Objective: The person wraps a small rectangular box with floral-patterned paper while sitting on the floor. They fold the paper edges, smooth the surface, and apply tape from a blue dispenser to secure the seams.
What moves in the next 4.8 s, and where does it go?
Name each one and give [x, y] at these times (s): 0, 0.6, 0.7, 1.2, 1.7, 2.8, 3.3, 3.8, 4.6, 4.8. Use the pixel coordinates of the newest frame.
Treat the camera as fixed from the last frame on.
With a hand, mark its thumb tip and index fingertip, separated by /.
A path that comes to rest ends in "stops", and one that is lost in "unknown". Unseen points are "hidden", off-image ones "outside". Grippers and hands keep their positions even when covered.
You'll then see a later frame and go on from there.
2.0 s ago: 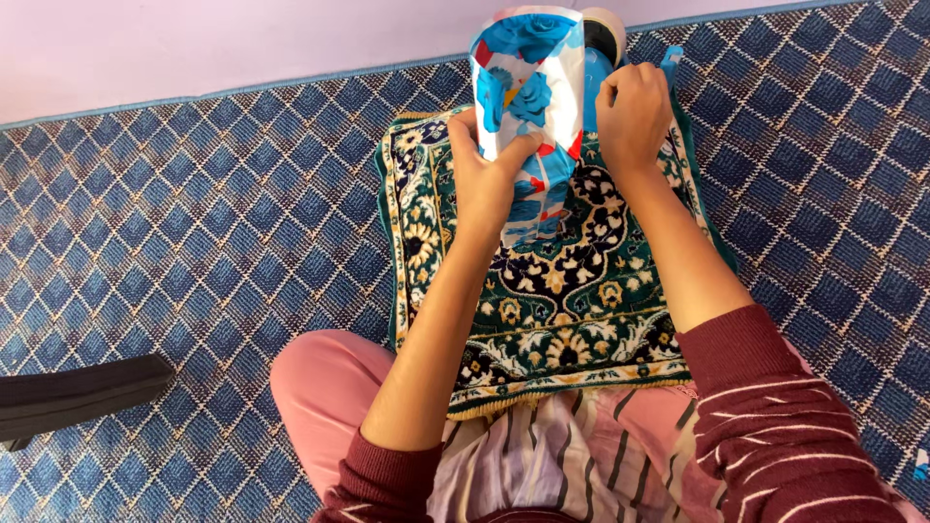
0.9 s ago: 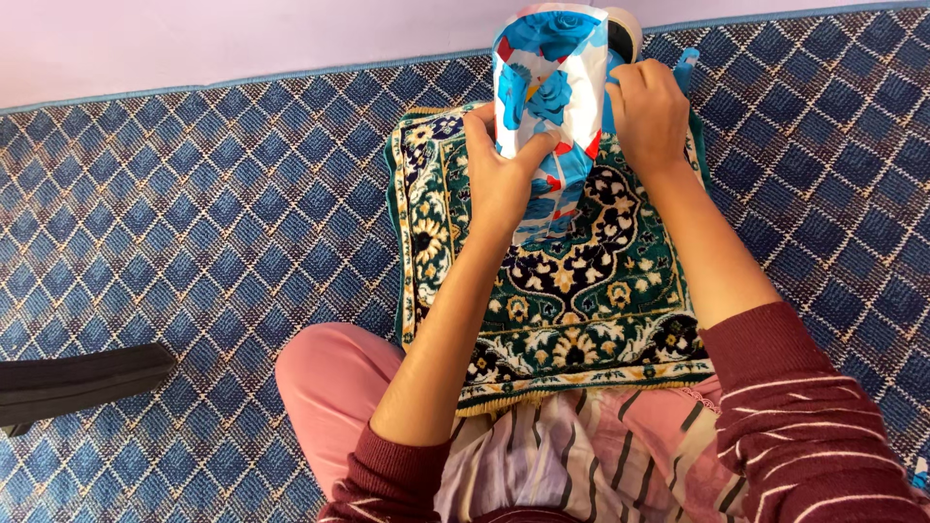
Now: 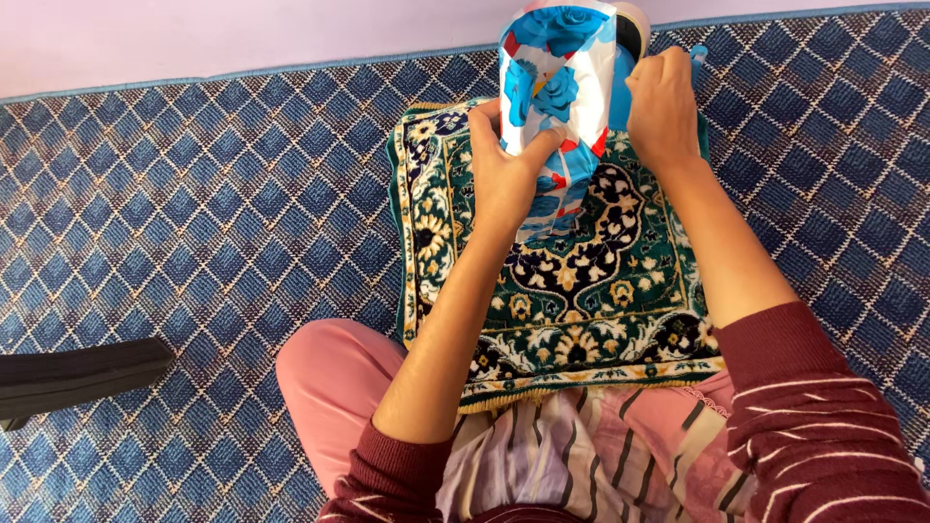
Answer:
right hand: [631, 76]/[638, 80] [622, 74]/[630, 73] [622, 72]/[630, 71] [660, 75]/[665, 72] [560, 111]/[554, 95] [559, 106]/[570, 92] [568, 98]/[571, 85] [571, 95]/[567, 78] [564, 103]/[573, 87] [566, 104]/[573, 84]

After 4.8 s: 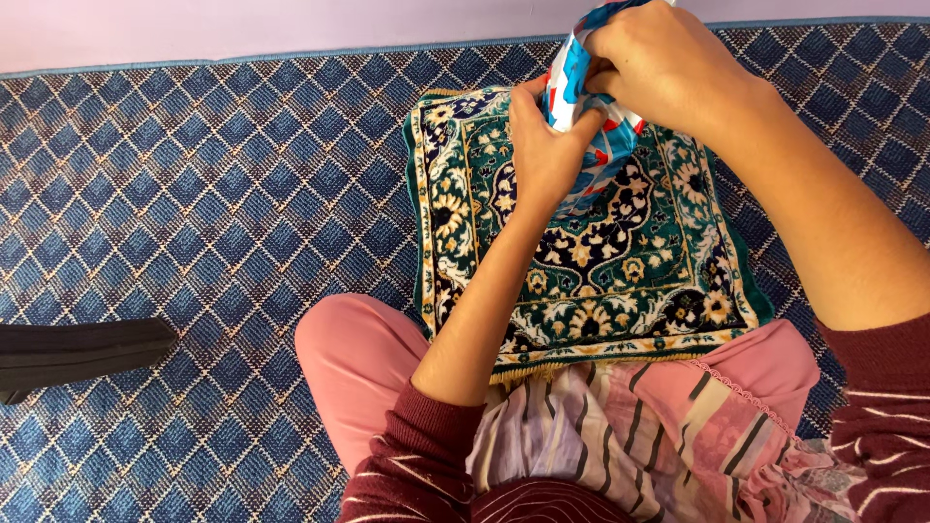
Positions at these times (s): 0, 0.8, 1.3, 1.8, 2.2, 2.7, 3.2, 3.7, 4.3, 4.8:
box wrapped in blue floral paper: [596, 113] [598, 115] [599, 112] [600, 110] [608, 107] [617, 110] [630, 134] [619, 141] [603, 128] [592, 126]
left hand: [600, 112]/[548, 84] [599, 110]/[547, 83] [600, 111]/[548, 81] [602, 106]/[550, 79] [608, 98]/[547, 72] [625, 116]/[551, 81] [600, 178]/[572, 110] [602, 160]/[566, 81] [579, 155]/[547, 69] [589, 135]/[554, 60]
right hand: [596, 85]/[602, 67] [611, 94]/[602, 88] [617, 91]/[602, 74] [621, 87]/[613, 73] [645, 99]/[665, 69] [636, 122]/[642, 77] [655, 117]/[649, 56] [702, 108]/[693, 51] [633, 161]/[671, 77] [623, 138]/[655, 109]

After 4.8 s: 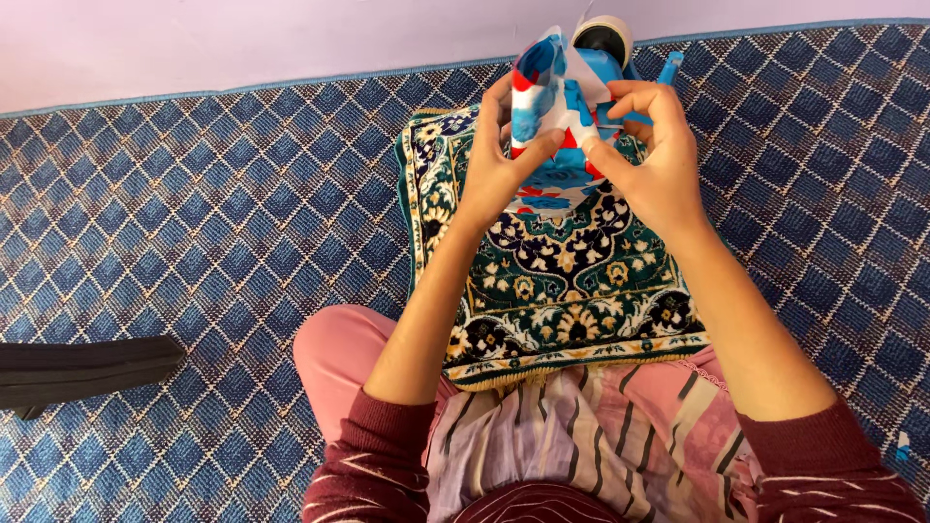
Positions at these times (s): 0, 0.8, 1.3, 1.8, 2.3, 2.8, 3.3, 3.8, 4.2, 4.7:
box wrapped in blue floral paper: [559, 131] [569, 115] [585, 105] [596, 99] [582, 103] stops
left hand: [557, 139]/[521, 72] [569, 58]/[537, 13] [588, 136]/[583, 111] [580, 131]/[593, 102] [570, 136]/[576, 100] [593, 99]/[549, 77] [569, 75]/[542, 69] [536, 92]/[520, 77] [540, 76]/[524, 78] [572, 84]/[548, 77]
right hand: [587, 140]/[615, 112] [584, 117]/[639, 79] [597, 103]/[624, 94] [606, 119]/[620, 114] [590, 93]/[617, 82] [599, 99]/[617, 91] [598, 103]/[616, 96] [597, 108]/[617, 100] [599, 70]/[630, 69] [593, 80]/[618, 75]

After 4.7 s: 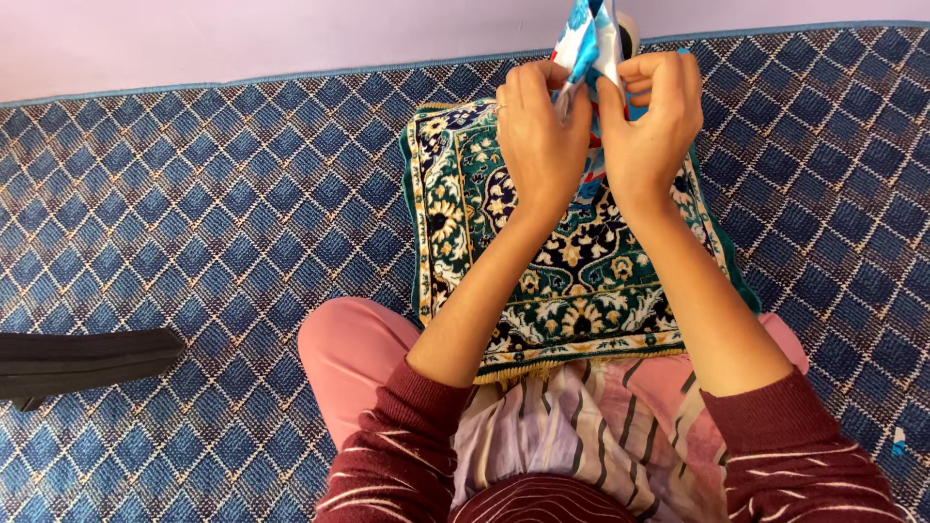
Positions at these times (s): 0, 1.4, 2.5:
left hand: [582, 83]/[558, 75] [567, 83]/[561, 78] [595, 120]/[591, 96]
right hand: [602, 79]/[628, 75] [590, 96]/[583, 87] [603, 81]/[617, 67]

